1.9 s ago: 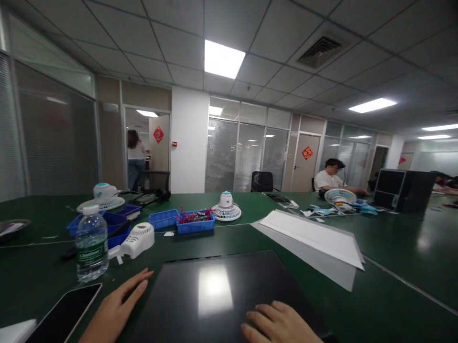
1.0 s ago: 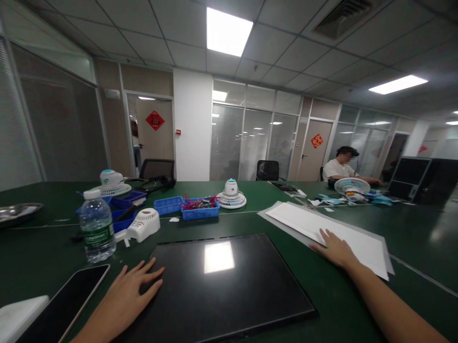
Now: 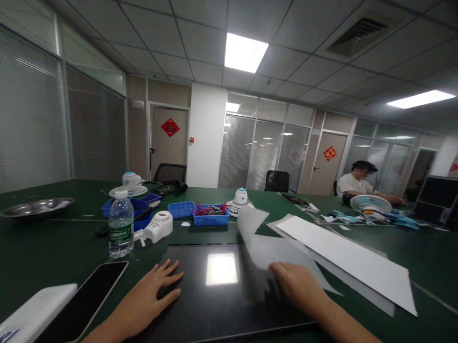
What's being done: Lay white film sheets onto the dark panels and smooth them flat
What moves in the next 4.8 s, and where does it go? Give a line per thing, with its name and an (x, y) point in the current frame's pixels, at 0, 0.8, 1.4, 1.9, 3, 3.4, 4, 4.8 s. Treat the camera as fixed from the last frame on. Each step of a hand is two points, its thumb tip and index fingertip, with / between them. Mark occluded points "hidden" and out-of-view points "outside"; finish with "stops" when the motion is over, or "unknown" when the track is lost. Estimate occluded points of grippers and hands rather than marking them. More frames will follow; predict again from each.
opaque white film sheet: (347, 255) (347, 255) (349, 257) (253, 260) (233, 280) stops
translucent film sheet: (279, 252) (232, 285) (232, 285) (232, 285) hidden hidden hidden hidden
translucent film sheet: (351, 279) (351, 279) (351, 279) (351, 279) (337, 253) (341, 256) (235, 275) (234, 279)
left hand: (180, 290)/(185, 272) (177, 288)/(181, 271) (177, 289)/(176, 272) (170, 269)/(174, 266) (170, 284)/(176, 270) (166, 285)/(176, 270) (165, 276)/(173, 265) (172, 283)/(176, 264)
right hand: (280, 275)/(274, 275) (321, 257)/(325, 248) (324, 255)/(321, 256) (275, 296)/(273, 296) (318, 258)/(320, 248) (317, 257)/(316, 260) (267, 317)/(261, 310) outside/(255, 320)

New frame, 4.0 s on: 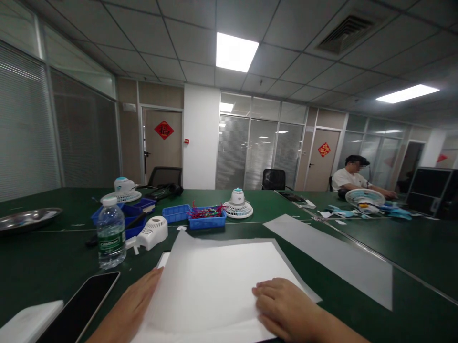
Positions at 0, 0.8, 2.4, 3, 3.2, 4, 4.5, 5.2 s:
dark flat panel: (289, 334) (289, 334) (289, 334) (289, 334) (289, 334) (289, 334) (244, 320) (236, 308)
opaque white film sheet: (225, 289) (225, 289) (225, 289) (225, 289) (225, 289) (225, 289) (227, 280) (229, 275)
translucent film sheet: (336, 252) (336, 252) (230, 286) (227, 286) (227, 285) (226, 284) (227, 279) (229, 275)
left hand: (156, 286)/(165, 273) (164, 293)/(168, 272) (160, 295)/(164, 268) (162, 294)/(171, 277) (165, 293)/(173, 270) (164, 297)/(172, 274) (152, 286)/(167, 272) (155, 296)/(173, 272)
right hand: (265, 323)/(259, 315) outside/(252, 327) (248, 342)/(249, 321) outside/(242, 320) outside/(240, 299) outside/(248, 322) (270, 334)/(263, 327) (274, 304)/(270, 295)

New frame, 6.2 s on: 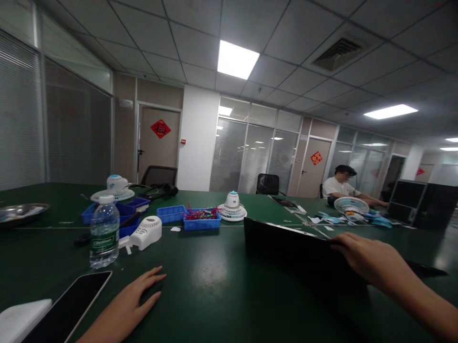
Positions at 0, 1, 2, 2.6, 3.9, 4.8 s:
dark flat panel: (318, 259) (335, 250) (234, 306) stops
opaque white film sheet: (293, 230) hidden (351, 252) stops
translucent film sheet: hidden hidden hidden hidden (342, 254) (350, 269)
translucent film sheet: hidden hidden (342, 254) (346, 259) (216, 275) (219, 275)
left hand: (158, 291)/(166, 276) (158, 291)/(165, 275) (166, 299)/(174, 278) (162, 290)/(170, 276) (157, 295)/(166, 275) (157, 296)/(168, 278)
right hand: (337, 248)/(332, 241) (336, 229)/(332, 219) (311, 249)/(314, 242) (315, 256)/(314, 257) (261, 269)/(256, 268) (312, 257)/(317, 254)

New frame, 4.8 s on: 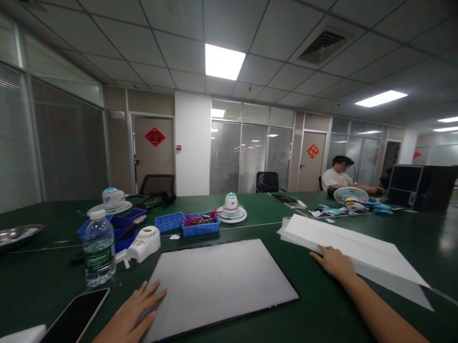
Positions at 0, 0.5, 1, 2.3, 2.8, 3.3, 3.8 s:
opaque white film sheet: (351, 244) (351, 244) (351, 244) (351, 244) (359, 266) (282, 257) (224, 280)
translucent film sheet: (351, 262) (319, 252) (222, 277) (203, 283) stops
right hand: (313, 253)/(318, 249) (292, 247)/(293, 251) (245, 306)/(236, 284) (305, 252)/(314, 240) (320, 251)/(322, 257) (263, 266)/(266, 271) (246, 297)/(243, 288)

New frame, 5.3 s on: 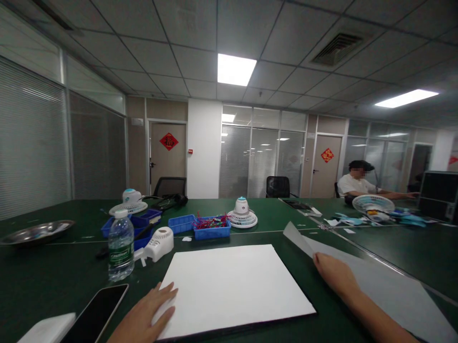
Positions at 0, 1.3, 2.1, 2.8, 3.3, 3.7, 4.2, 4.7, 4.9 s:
dark flat panel: (240, 326) (240, 326) (240, 326) (240, 326) (240, 326) (240, 326) (240, 326) (245, 300) (245, 298)
opaque white film sheet: (233, 286) (233, 286) (233, 286) (233, 286) (233, 286) (233, 286) (233, 286) (236, 269) (236, 269)
translucent film sheet: (365, 281) (233, 283) (233, 283) (228, 280) (231, 281) (232, 276) (231, 286) (235, 270) (235, 270)
left hand: (172, 308)/(178, 290) (172, 315)/(182, 293) (171, 311)/(181, 291) (173, 312)/(181, 292) (171, 313)/(179, 293) (171, 311)/(179, 290) (171, 317)/(181, 295) (173, 310)/(181, 291) (172, 309)/(179, 291)
right hand: (316, 258)/(318, 266) outside/(241, 308) (263, 317)/(253, 309) (273, 297)/(270, 268) (291, 262)/(286, 255) (298, 251)/(289, 243) (284, 273)/(289, 265) (296, 261)/(289, 243) (295, 263)/(291, 251)

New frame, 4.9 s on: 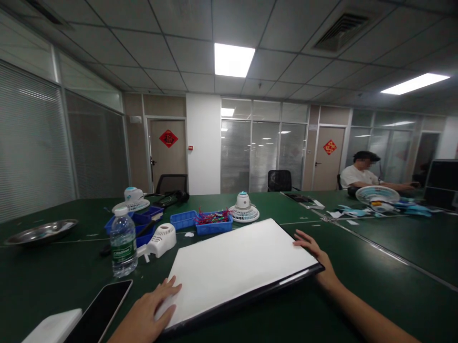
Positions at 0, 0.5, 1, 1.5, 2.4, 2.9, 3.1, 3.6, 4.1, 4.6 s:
dark flat panel: (243, 297) (243, 282) (242, 294) (263, 254) (356, 255) (304, 284) (260, 309) (244, 292) stops
opaque white film sheet: (236, 264) (237, 260) (235, 265) (254, 247) (327, 257) (379, 264) stops
translucent film sheet: (236, 264) (238, 260) (235, 264) (254, 247) (325, 251) (371, 254) (371, 254) (369, 262) (307, 248) (232, 279)
left hand: (173, 304)/(180, 286) (168, 305)/(183, 280) (162, 304)/(182, 285) (171, 293)/(172, 261) (170, 295)/(171, 269) (171, 287)/(181, 275) (182, 310)/(191, 286) (188, 341)/(195, 291) (187, 327)/(188, 287) (182, 323)/(184, 278)
right hand: (297, 256)/(293, 244) (309, 248)/(303, 241) (287, 280)/(274, 275) (292, 255)/(283, 249) (359, 245)/(351, 235) unknown

